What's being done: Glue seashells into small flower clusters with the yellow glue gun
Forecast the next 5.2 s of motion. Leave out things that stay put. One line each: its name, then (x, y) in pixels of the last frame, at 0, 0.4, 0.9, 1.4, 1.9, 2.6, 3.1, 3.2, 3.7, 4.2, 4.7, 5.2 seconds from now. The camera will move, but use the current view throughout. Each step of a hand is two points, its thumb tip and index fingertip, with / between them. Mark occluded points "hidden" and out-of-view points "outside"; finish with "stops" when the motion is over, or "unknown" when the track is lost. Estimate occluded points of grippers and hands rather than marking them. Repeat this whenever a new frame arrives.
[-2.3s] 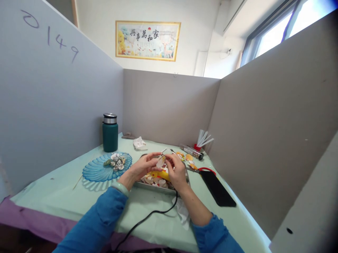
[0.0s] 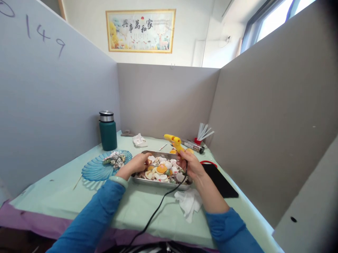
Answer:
yellow glue gun: (176, 142) (185, 141) (184, 145) (177, 149) stops
left hand: (145, 167)/(153, 158) (148, 161)/(151, 153) (153, 159)/(152, 151) (162, 158)/(161, 151) (155, 160)/(156, 155) (154, 166)/(159, 159) (152, 164)/(157, 157) (151, 162)/(155, 156) (144, 168)/(152, 160) (141, 168)/(152, 161) (144, 165)/(149, 160) (148, 160)/(151, 153)
right hand: (179, 152)/(179, 153) (180, 151)/(177, 151) (174, 155)/(176, 155) (166, 162)/(170, 161) (173, 157)/(173, 159) stops

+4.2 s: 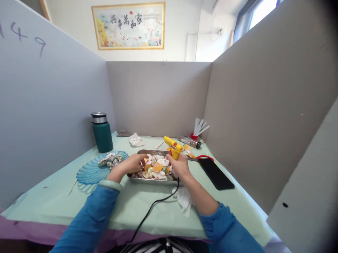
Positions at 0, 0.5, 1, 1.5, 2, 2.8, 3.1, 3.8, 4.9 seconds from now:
small seashell: hidden hidden (145, 158) (149, 157) (155, 162) (160, 158) (155, 158) (151, 154) (159, 157)
left hand: (139, 167)/(149, 160) (141, 164)/(146, 159) (145, 159)/(148, 152) (152, 156)/(151, 151) (156, 160)/(160, 156) (160, 160)/(158, 153) (157, 158)/(155, 152) (153, 154)/(150, 148) (160, 158)/(157, 149)

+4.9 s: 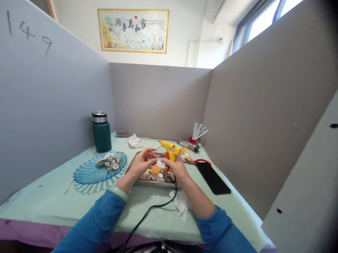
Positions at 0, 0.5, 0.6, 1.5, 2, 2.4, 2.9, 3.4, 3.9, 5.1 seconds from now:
yellow glue gun: (171, 148) (170, 150) (169, 151) (159, 160) (159, 160) (159, 160) (158, 161) (162, 157) (168, 152) (169, 151)
small seashell: (157, 160) (150, 154) (148, 152) (146, 151) (146, 151) (146, 151) (145, 150) (144, 151) (151, 164) (157, 162)
left hand: (158, 160)/(156, 151) (151, 153)/(147, 144) (149, 152)/(144, 143) (145, 151)/(141, 143) (144, 151)/(141, 144) (144, 151)/(141, 143) (144, 151)/(141, 143) (143, 150)/(140, 145) (149, 168)/(153, 160) (159, 165)/(158, 154)

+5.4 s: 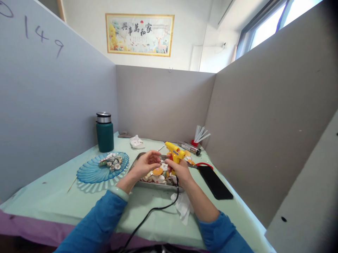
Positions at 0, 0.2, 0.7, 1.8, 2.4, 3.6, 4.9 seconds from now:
yellow glue gun: (175, 151) (175, 151) (172, 152) (159, 164) (170, 153) (172, 153) (160, 162)
small seashell: (160, 162) (161, 161) (159, 161) (147, 151) (159, 159) (159, 159) (148, 151)
left hand: (162, 165)/(160, 156) (162, 163)/(161, 154) (161, 161)/(159, 151) (147, 151)/(142, 145) (159, 160)/(157, 151) (159, 160)/(157, 152) (148, 151)/(143, 146)
right hand: (166, 160)/(168, 157) (167, 160)/(168, 157) (164, 161)/(165, 159) (161, 170)/(158, 168) (161, 162)/(163, 158) (166, 161)/(166, 157) (163, 168)/(159, 166)

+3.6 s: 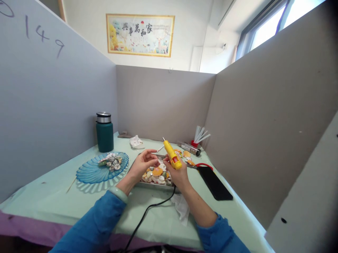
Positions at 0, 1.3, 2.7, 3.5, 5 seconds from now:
yellow glue gun: (172, 154) (160, 163) (164, 159) (167, 158) (162, 161)
small seashell: (158, 160) (148, 152) stops
left hand: (158, 160)/(157, 152) (148, 151)/(142, 146) (148, 155)/(146, 148) (147, 156)/(149, 152) (147, 152)/(141, 147)
right hand: (166, 162)/(166, 158) (163, 168)/(159, 167) (163, 167)/(161, 166) stops

